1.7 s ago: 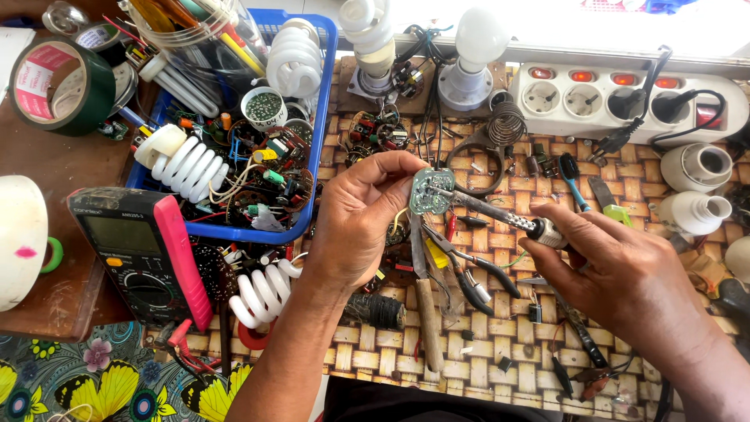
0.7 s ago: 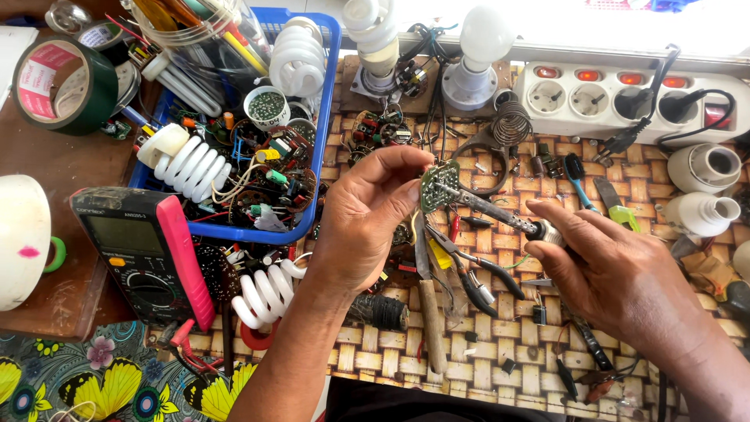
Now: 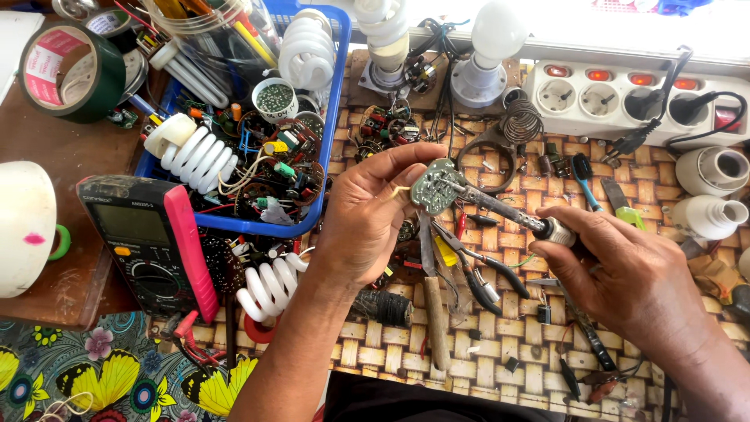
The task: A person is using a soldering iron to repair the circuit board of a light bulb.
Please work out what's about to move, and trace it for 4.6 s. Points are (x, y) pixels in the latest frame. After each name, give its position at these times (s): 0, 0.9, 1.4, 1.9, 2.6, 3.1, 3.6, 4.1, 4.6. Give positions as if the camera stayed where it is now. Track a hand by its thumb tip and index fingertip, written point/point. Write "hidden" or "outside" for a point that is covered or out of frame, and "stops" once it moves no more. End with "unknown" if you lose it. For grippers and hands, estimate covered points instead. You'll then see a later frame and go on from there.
small round green circuit board: (436, 188) (440, 190) (437, 190) (441, 187) (447, 173) stops
left hand: (423, 171)/(437, 151) (424, 203)/(442, 157) (427, 204)/(442, 160) (435, 190)/(440, 158) (443, 194)/(454, 142) (438, 191)/(450, 146) (440, 204)/(446, 147) (443, 208)/(442, 145) (442, 212)/(443, 146)

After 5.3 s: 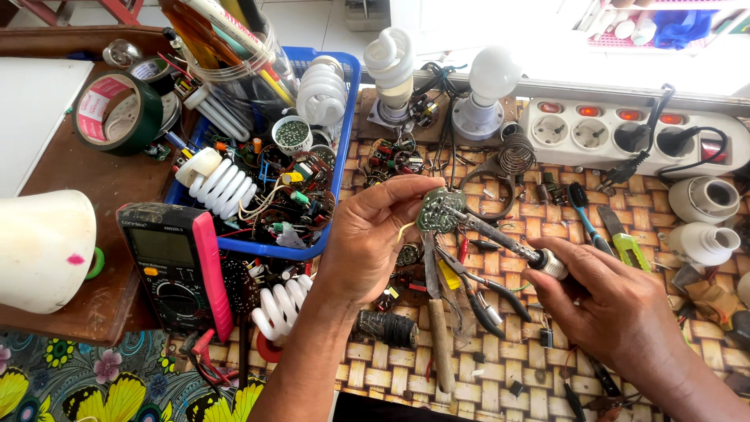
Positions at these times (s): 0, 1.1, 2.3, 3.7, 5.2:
small round green circuit board: (441, 211) (437, 209) (440, 208) (437, 218) (514, 273)
soldering iron: (539, 258) (543, 257) (544, 255) (538, 264) (544, 274)
left hand: (424, 207)/(433, 183) (419, 205)/(429, 179) (425, 212)/(426, 184) (422, 205)/(439, 190) (503, 267)/(512, 248)
right hand: (532, 277)/(536, 241) (536, 271)/(541, 242) (538, 272)/(541, 241) (532, 275)/(538, 246) (506, 290)/(530, 244)

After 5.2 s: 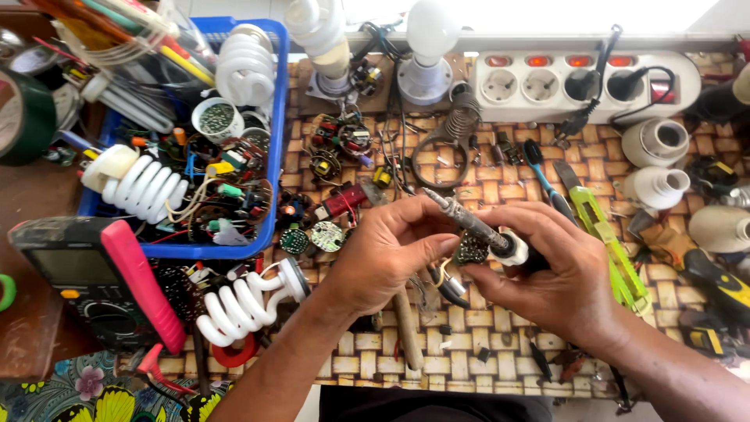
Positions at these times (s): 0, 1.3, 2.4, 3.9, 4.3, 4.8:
small round green circuit board: (471, 246) (458, 233) (374, 213) (379, 217) stops
soldering iron: (502, 244) (514, 231) (508, 227) (506, 233) (516, 229) (515, 230)
left hand: (459, 241)/(467, 219) (446, 235)/(464, 213) (356, 196)/(391, 184) (365, 201)/(396, 192) (368, 202)/(397, 185) (370, 202)/(403, 193)
right hand: (464, 264)/(484, 214) (489, 285)/(503, 214) (503, 238)/(508, 208) (503, 247)/(499, 219) (511, 242)/(511, 205) (507, 242)/(510, 207)

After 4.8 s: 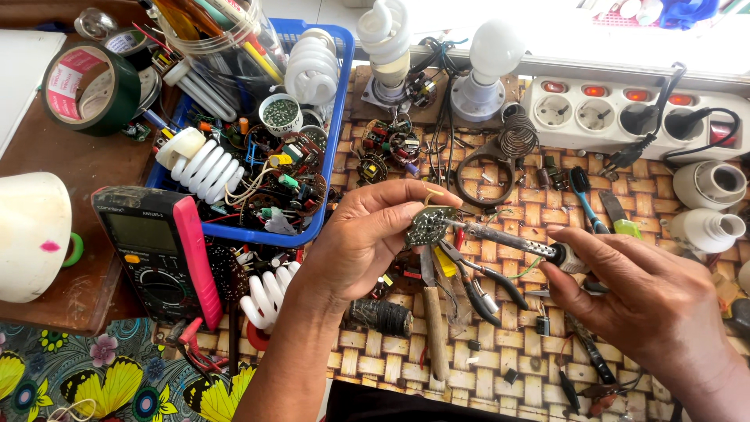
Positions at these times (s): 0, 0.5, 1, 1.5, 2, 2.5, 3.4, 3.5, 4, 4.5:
small round green circuit board: (430, 226) (431, 222) (437, 221) (437, 220) (440, 216) (441, 202) (447, 200) (447, 199) (450, 200) (452, 202)
left hand: (421, 208)/(453, 203) (416, 204)/(455, 199) (425, 206)/(452, 194) (425, 210)/(450, 195) (427, 210)/(449, 195) (426, 210)/(442, 170) (433, 222)/(446, 169) (435, 221)/(446, 168) (440, 226)/(449, 167) (445, 231)/(452, 171)

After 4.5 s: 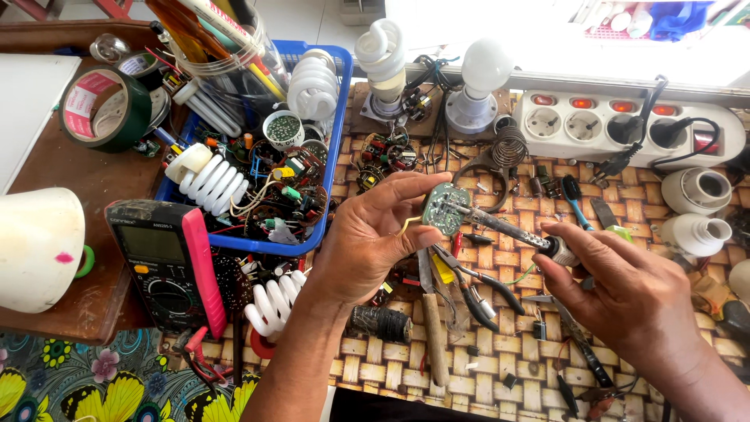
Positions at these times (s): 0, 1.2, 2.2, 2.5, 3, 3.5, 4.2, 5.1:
small round green circuit board: (445, 209) (444, 204) (440, 200) (439, 203) (491, 238) (513, 253) (511, 257) (501, 263)
soldering iron: (550, 246) (545, 249) (545, 248) (547, 249) (564, 247) (546, 247) (547, 253) (538, 261)
left hand: (439, 236)/(444, 180) (423, 219)/(432, 187) (426, 221)/(430, 175) (426, 227)/(428, 179) (487, 263)/(480, 222) (500, 268)/(505, 236) (501, 265)/(501, 244) (490, 267)/(498, 241)
right hand: (542, 256)/(547, 225) (535, 261)/(547, 230) (540, 261)/(544, 229) (540, 260)/(541, 228) (517, 283)/(533, 230) (513, 278)/(517, 224) (505, 283)/(508, 230) (501, 317)/(520, 236)

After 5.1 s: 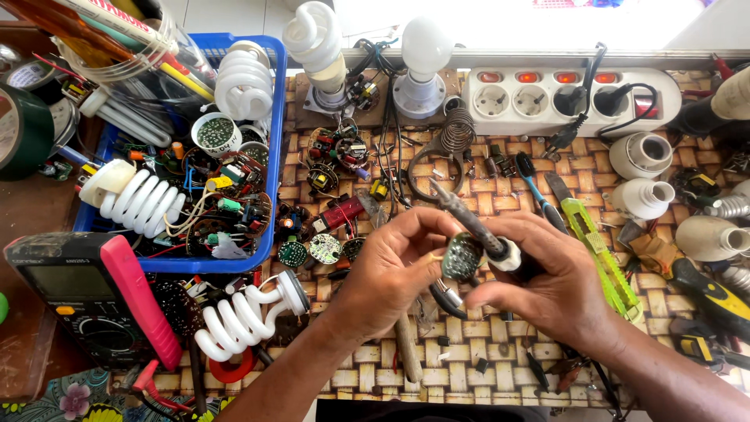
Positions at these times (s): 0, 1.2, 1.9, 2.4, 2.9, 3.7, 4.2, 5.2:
small round green circuit board: (462, 257) (395, 225) (394, 219) (392, 216) (388, 218) (388, 217) (386, 215) (384, 211)
left hand: (452, 262)/(456, 235) (387, 229)/(393, 196) (373, 240)/(390, 199) (382, 228)/(385, 196) (381, 229)/(385, 191) (383, 229)/(387, 189) (381, 224)/(382, 185) (383, 217)/(371, 174)
right hand: (468, 311)/(478, 226) (498, 252)/(500, 225) (495, 249)/(502, 216) (490, 252)/(499, 221) (492, 258)/(501, 221) (490, 257)/(501, 224) stops

